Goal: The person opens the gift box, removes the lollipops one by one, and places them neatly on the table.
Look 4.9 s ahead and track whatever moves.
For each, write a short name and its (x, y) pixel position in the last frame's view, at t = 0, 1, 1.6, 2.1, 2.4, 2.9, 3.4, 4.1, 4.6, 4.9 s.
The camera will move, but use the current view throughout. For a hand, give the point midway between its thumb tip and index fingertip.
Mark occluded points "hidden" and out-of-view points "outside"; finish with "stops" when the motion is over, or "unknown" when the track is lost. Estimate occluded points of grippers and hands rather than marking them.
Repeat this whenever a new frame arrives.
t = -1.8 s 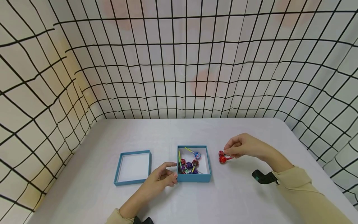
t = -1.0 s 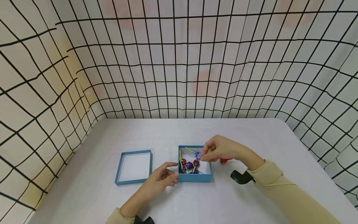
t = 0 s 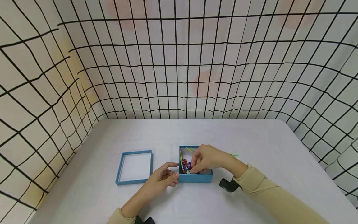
dark red lollipop with yellow stick: hidden hidden (197, 161) (198, 162) (197, 163) (198, 161) (203, 160) (217, 162) (222, 162) (225, 163)
right hand: (195, 170) (196, 169) (201, 164) (205, 160) (208, 159) (210, 157) (219, 157) (235, 160) (242, 160) (244, 160)

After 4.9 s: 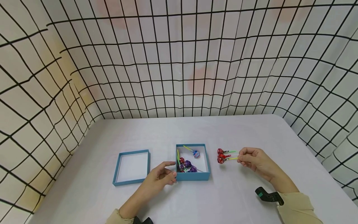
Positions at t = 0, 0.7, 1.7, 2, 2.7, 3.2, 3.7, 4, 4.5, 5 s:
right hand: (241, 157) (242, 160) (241, 162) (241, 161) (241, 161) (240, 160) (241, 162) (244, 160) (233, 151) (212, 148)

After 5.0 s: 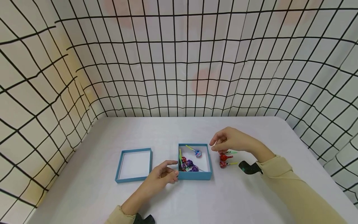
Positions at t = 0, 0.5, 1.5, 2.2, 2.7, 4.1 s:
right hand: (214, 148) (201, 145) (189, 145) (190, 145) (191, 144) (205, 143)

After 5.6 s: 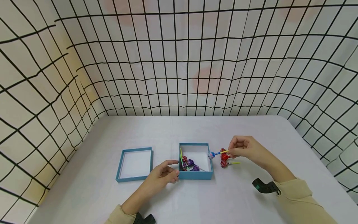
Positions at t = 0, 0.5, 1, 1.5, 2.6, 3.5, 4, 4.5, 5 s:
blue lollipop with yellow stick: (213, 155) (218, 158) (224, 164) (226, 169) stops
right hand: (230, 150) (237, 153) (243, 160) (245, 165) (247, 169) (245, 170) (245, 170) (245, 164) (235, 150)

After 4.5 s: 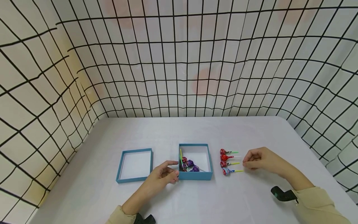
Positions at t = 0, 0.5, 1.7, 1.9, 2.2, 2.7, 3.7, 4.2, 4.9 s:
right hand: (245, 164) (235, 150) (197, 145) (194, 146) (190, 148) (186, 150) (187, 152) (191, 153) (197, 150)

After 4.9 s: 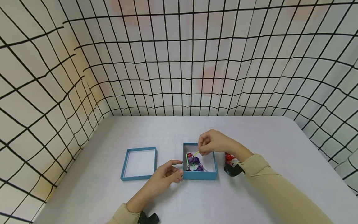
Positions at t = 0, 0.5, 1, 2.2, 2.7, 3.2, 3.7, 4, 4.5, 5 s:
purple lollipop with yellow stick: (191, 161) (194, 158) (200, 156) (223, 163) (231, 172) (233, 178) (234, 180) stops
right hand: (202, 150) (207, 149) (215, 148) (243, 158) (250, 166) (252, 172) (253, 176) stops

